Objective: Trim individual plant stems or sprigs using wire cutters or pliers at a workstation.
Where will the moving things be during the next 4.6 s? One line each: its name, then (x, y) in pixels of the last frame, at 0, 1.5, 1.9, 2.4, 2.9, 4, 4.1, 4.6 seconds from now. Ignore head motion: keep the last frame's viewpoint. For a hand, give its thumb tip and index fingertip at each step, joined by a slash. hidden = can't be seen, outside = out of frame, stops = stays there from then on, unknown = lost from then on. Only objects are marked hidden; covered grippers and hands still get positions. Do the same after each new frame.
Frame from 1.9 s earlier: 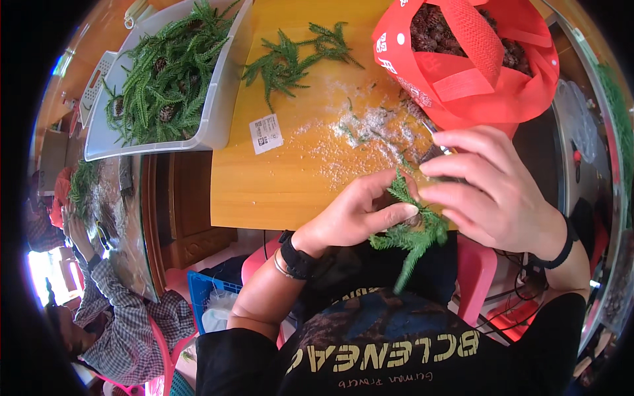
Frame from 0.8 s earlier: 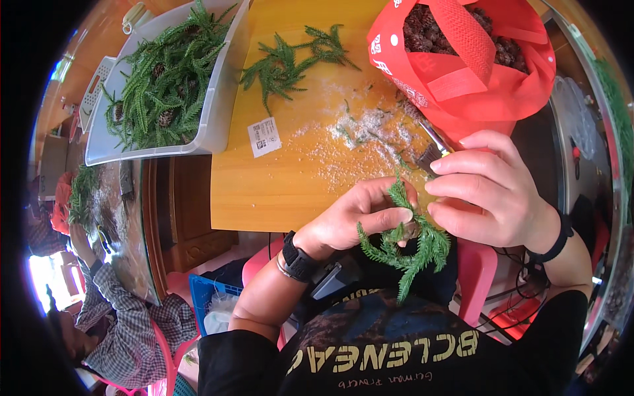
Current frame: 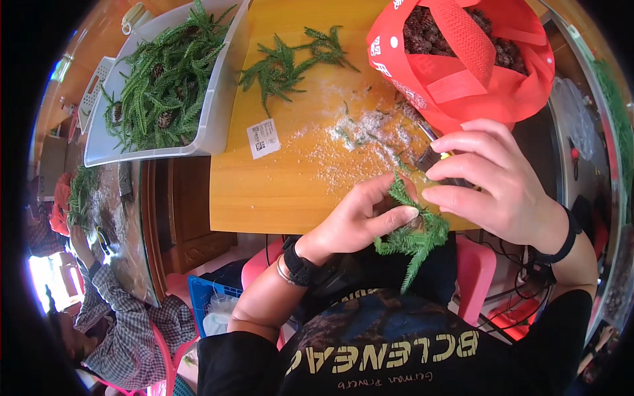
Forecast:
small green sprig wreath with pine cone: (412, 228) (413, 243) (419, 217) (414, 212) (409, 203) (402, 214) (401, 214) (404, 208)
yellow and black needle-nose pliers: (443, 153) (443, 153) (443, 153) (443, 153) (455, 160) (474, 201) (474, 201) (480, 201)
left hand: (413, 213)/(417, 201) (414, 227)/(418, 221) (416, 212)/(414, 200) (406, 207)/(405, 193) (405, 210)/(401, 184) (393, 195)/(397, 182) (393, 195)/(397, 183) (399, 199)/(401, 183)
right hand: (453, 206)/(449, 192) (456, 213)/(452, 209) (460, 206)/(458, 188) (452, 185)/(455, 147) (457, 191)/(460, 148) (478, 228)/(493, 222) (478, 228)/(493, 222) (482, 226)/(492, 224)

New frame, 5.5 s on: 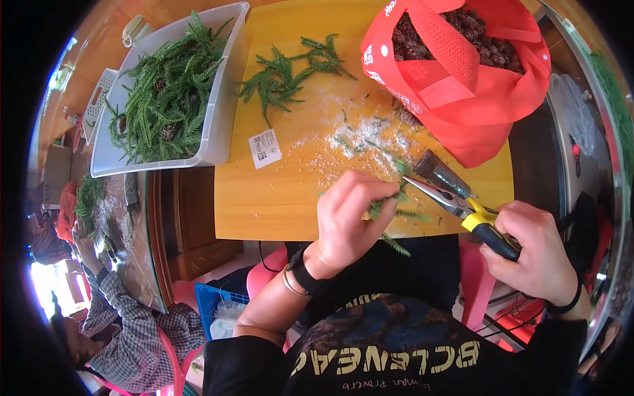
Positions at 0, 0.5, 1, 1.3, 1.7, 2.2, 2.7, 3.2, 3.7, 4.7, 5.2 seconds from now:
small green sprig wreath with pine cone: (392, 211) (402, 219) (399, 218) (400, 219) (399, 221) (384, 215) (385, 228) (385, 232) (388, 243) (384, 214) (382, 215)
yellow and black needle-nose pliers: (470, 213) (477, 204) (469, 207) (473, 208) (480, 215) (476, 224) (480, 242) (480, 246) (482, 261) (470, 213) (450, 212)
left hand: (389, 198)/(390, 188) (389, 199)/(392, 188) (388, 199)/(393, 191) (390, 200)/(393, 193) (400, 219)/(395, 201) (398, 215)/(389, 205) (408, 238)/(399, 220) (410, 246)/(403, 229) (413, 254)/(407, 239) (384, 209)/(381, 197) (385, 206)/(378, 193)
right hand: (493, 254)/(506, 241) (497, 243)/(513, 231) (488, 237)/(500, 229) (486, 238)/(501, 228) (490, 242)/(503, 233) (489, 246)/(507, 242) (503, 263)/(495, 262) (508, 263)/(491, 271) (508, 258)/(481, 278) (465, 253)/(478, 228) (461, 242)/(473, 227)

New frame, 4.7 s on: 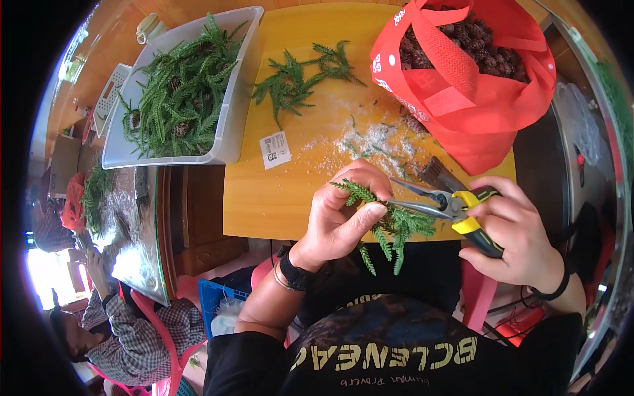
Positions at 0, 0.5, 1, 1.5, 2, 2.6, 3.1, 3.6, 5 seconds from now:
small green sprig wreath with pine cone: (386, 216) (385, 217) (382, 215) (384, 217) (382, 214) (382, 222) (386, 217) (390, 224) (391, 200)
yellow and black needle-nose pliers: (461, 210) (448, 214) (451, 215) (449, 218) (473, 210) (468, 215) (464, 220) (463, 220) (472, 176)
left hand: (386, 210)/(384, 199) (388, 208)/(382, 195) (388, 206)/(379, 197) (390, 207)/(383, 199) (394, 221)/(386, 202) (399, 233)/(391, 212) (397, 223)/(391, 204) (391, 235)/(393, 205) (405, 219)/(393, 167)
right hand: (465, 256)/(477, 233) (461, 246)/(473, 231) (468, 242)/(482, 231) (468, 244)/(481, 235) (481, 235)/(487, 219) (489, 235)/(500, 218) (483, 235)/(494, 227) (482, 239)/(488, 226) (444, 232)/(452, 201)

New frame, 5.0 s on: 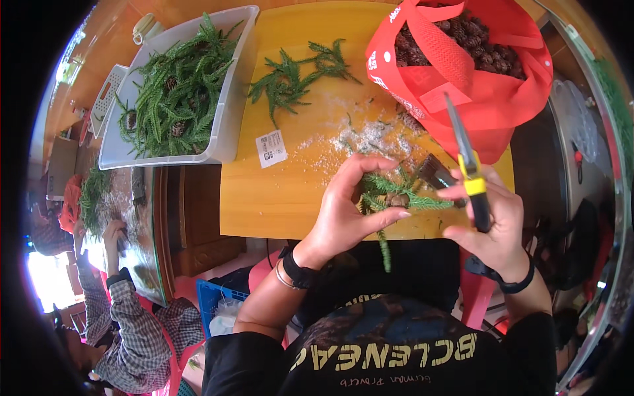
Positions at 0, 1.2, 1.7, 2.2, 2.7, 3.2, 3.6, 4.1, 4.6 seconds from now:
small green sprig wreath with pine cone: (389, 198) (388, 218) (390, 223) (386, 228) (387, 228) (363, 213) (363, 199) (372, 200) (370, 191)
yellow and black needle-nose pliers: (471, 173) (442, 201) (446, 202) (443, 204) (438, 201) (402, 190) (426, 163) (455, 173) (456, 205)
left hand: (403, 217)/(391, 165) (391, 205)/(399, 188) (394, 211)/(403, 192) (391, 193)/(400, 196) (384, 191)/(396, 189) (355, 183)/(368, 184) (350, 179)/(359, 171) (363, 191)/(364, 177) (364, 196)/(360, 180)
right hand: (443, 230)/(451, 198) (456, 225)/(465, 211) (472, 216)/(479, 206) (479, 212)/(484, 201) (478, 220)/(479, 199) (427, 215)/(441, 198) (443, 198)/(450, 189) (458, 209)/(469, 194) (458, 246)/(465, 226)

